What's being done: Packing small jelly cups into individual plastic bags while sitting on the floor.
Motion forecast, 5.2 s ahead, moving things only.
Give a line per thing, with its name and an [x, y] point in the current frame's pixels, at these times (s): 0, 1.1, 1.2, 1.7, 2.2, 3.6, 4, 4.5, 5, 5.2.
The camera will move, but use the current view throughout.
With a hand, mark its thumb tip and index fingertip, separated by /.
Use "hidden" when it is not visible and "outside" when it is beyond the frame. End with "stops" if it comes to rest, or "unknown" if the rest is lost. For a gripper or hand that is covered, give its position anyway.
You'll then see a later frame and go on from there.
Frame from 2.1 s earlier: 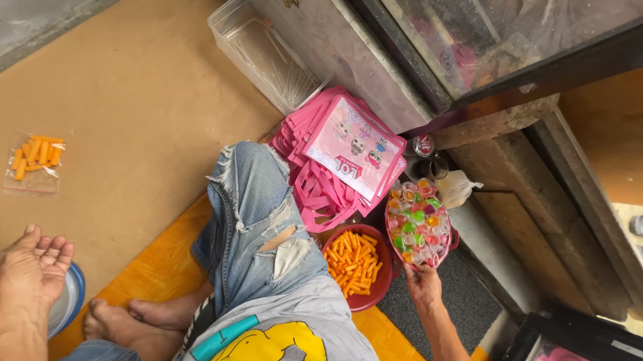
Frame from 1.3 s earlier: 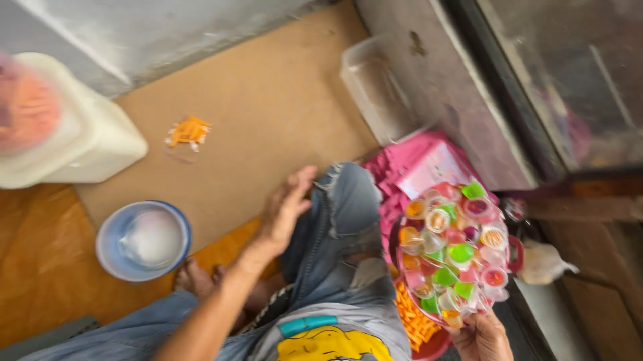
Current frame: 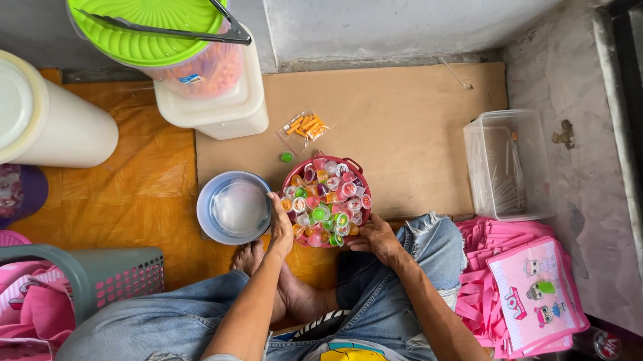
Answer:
clear plastic bowl: [234, 208] [234, 208] [234, 208] [234, 208] [234, 208] [234, 200] [234, 202] [222, 202] [159, 181] [161, 185]
green jelly cup: [546, 288] [546, 288] [528, 277] [447, 229] [347, 206] stops
left hand: [270, 198]/[276, 193] [240, 175]/[269, 170] [245, 167]/[272, 169] [270, 145]/[283, 162] [286, 154]/[283, 169] [223, 222]/[225, 219] [207, 201]/[194, 199] [171, 231]/[158, 226] [157, 227]/[149, 231] [174, 203]/[178, 218]
right hand: [358, 229]/[360, 214] [492, 257]/[495, 252] [531, 271]/[561, 268] [438, 230]/[443, 214] [350, 225]/[356, 205] [335, 238]/[342, 234] [340, 230]/[341, 230] stops

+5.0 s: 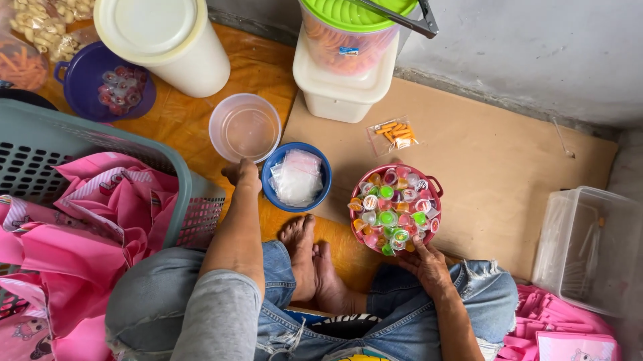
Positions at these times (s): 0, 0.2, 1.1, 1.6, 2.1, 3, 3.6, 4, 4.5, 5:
blue bowl of plastic bags: [296, 176] [296, 176] [245, 136] [258, 141] [302, 187] stops
small clear zip bag: hidden hidden hidden hidden hidden [387, 189] [388, 245] [380, 236] [371, 224] [365, 221]
left hand: [244, 167]/[233, 167] [269, 151]/[262, 166] [240, 173]/[219, 178] [241, 169]/[235, 170] [284, 177]/[273, 163] [387, 193]/[380, 198] [410, 280]/[365, 231] [396, 253]/[386, 243] [375, 226]/[369, 230] [373, 219]/[366, 221]
right hand: [415, 237]/[410, 236] [415, 237]/[410, 237] [413, 234]/[409, 233] [414, 234]/[409, 235] [412, 232]/[409, 235] [431, 235]/[424, 233] [404, 251]/[400, 256] [393, 248]/[392, 257] [405, 228]/[413, 226] [400, 235]/[407, 240]

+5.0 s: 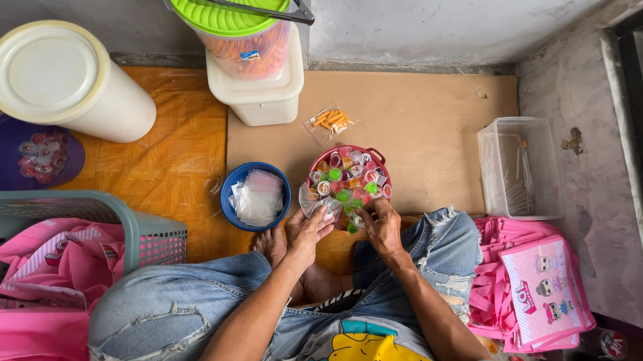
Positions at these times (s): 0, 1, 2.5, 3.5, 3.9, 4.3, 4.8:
green jelly cup: [357, 220] [332, 214] [319, 200] [312, 204] stops
pink jelly cup: hidden hidden hidden [359, 206] [355, 207] [346, 210] [335, 213]
left hand: [326, 202]/[321, 206] [349, 225]/[341, 212] [336, 199]/[320, 196] [343, 206]/[320, 198] [342, 204]/[320, 199] [343, 204]/[320, 197] [330, 197]/[319, 200]
right hand: [357, 209]/[364, 211] [346, 211]/[340, 218] [362, 198]/[365, 197] [351, 214]/[363, 209] [350, 216]/[360, 211] [348, 209]/[353, 203] [356, 207]/[358, 197]

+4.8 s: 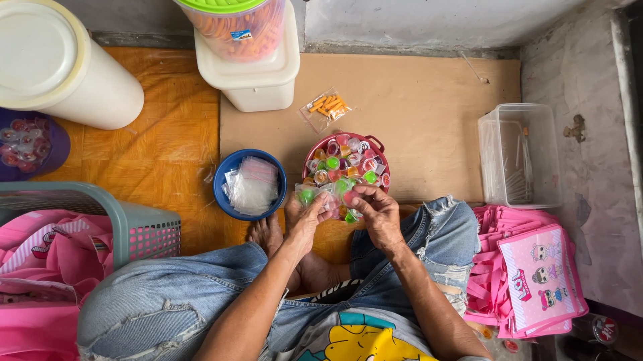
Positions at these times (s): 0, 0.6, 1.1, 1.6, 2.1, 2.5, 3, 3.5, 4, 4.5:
small clear zip bag: [325, 198] [326, 195] [327, 202] [332, 204] [328, 203] [325, 206] [329, 207] [332, 203] [334, 202] [354, 225]
green jelly cup: [305, 197] [312, 196] [311, 198] [318, 199] [314, 200] [311, 200] [315, 200] [318, 198] [317, 198] [350, 239]
pink jelly cup: [332, 205] [328, 207] [325, 210] [331, 214] [326, 215] hidden hidden hidden hidden [360, 238]
white jelly cup: hidden hidden hidden [382, 170] [377, 181] [357, 204] [347, 206] [339, 203] [337, 201] hidden
left hand: [326, 188]/[315, 191] [343, 192]/[321, 186] [325, 183]/[320, 187] [341, 195]/[323, 191] [339, 200]/[318, 192] [338, 197]/[320, 190] [347, 201]/[328, 192] [350, 203]/[325, 188] [337, 196]/[326, 185] [352, 205]/[352, 206]
right hand: [353, 198]/[355, 188] [338, 202]/[334, 207] [343, 209]/[344, 215] [377, 174]/[384, 164] [372, 186]/[375, 175] [357, 212]/[360, 198] [347, 214]/[347, 200] [356, 209]/[355, 203] [371, 197]/[351, 195] [363, 206]/[372, 198]

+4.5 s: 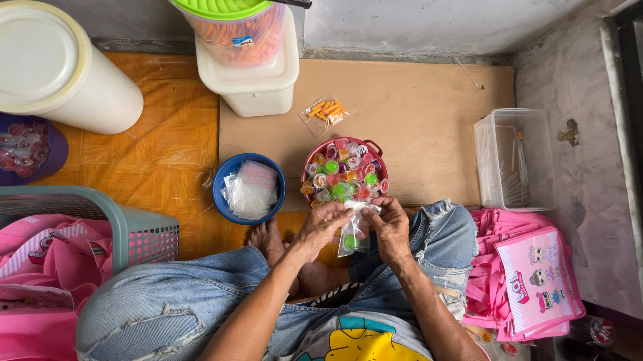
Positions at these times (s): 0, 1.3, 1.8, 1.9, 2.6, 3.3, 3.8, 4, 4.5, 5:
small clear zip bag: [354, 228] [352, 225] [351, 219] [350, 219] [353, 223] [353, 227] [345, 232] [344, 232] [343, 235] [378, 209]
green jelly cup: [350, 242] [343, 238] [343, 236] [343, 235] [342, 232] [346, 243] [333, 243] [333, 245] [335, 249] [371, 226]
pink jelly cup: [360, 241] [355, 236] [355, 235] [355, 235] [354, 234] [357, 242] [346, 248] [346, 249] [349, 251] [389, 214]
white jelly cup: hidden hidden hidden hidden hidden [352, 230] [349, 232] [348, 233] [344, 235] [379, 210]
left hand: [352, 208]/[352, 209] [352, 212]/[351, 217] [353, 217]/[352, 217] [352, 217]/[351, 217] [347, 213]/[345, 213] [350, 209]/[350, 215] [347, 211]/[338, 210] [348, 211]/[337, 206] [352, 213]/[342, 201] [334, 197]/[336, 190]
right hand: [362, 209]/[372, 202] [360, 210]/[370, 203] [356, 214]/[367, 206] [357, 215]/[369, 208] [370, 212]/[380, 210] [366, 214]/[360, 214] [362, 212]/[366, 230] [355, 212]/[361, 235] [357, 217]/[353, 224] [394, 190]/[386, 199]

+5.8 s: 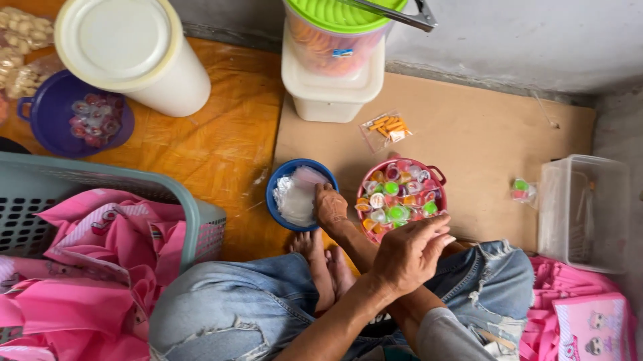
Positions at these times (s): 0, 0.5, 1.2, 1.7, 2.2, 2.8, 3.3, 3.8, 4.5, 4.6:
small clear zip bag: hidden [311, 197] [396, 227] [373, 221] [369, 216] [382, 212] [371, 207] [366, 208] [382, 207] [382, 208]
green jelly cup: hidden hidden [412, 217] [412, 217] [413, 218] [410, 228] [376, 208] [369, 208] [387, 205] [386, 205]
orange jelly cup: hidden hidden hidden hidden hidden hidden hidden [387, 233] [409, 228] [410, 228]
left hand: [449, 235]/[452, 217] [428, 220]/[426, 202] [414, 231]/[401, 227] [382, 214]/[372, 217] [378, 207]/[368, 212] [407, 222]/[391, 210] [397, 212]/[382, 201] [389, 211]/[377, 210] [410, 219]/[397, 207] [409, 219]/[397, 208]
right hand: [311, 198]/[311, 191] [319, 202]/[320, 202] [411, 238]/[419, 251] [406, 223]/[416, 220] [407, 220]/[417, 213] [397, 233]/[411, 224] [412, 221]/[412, 214] [380, 245]/[390, 235] [411, 234]/[407, 219] [416, 233]/[411, 216]

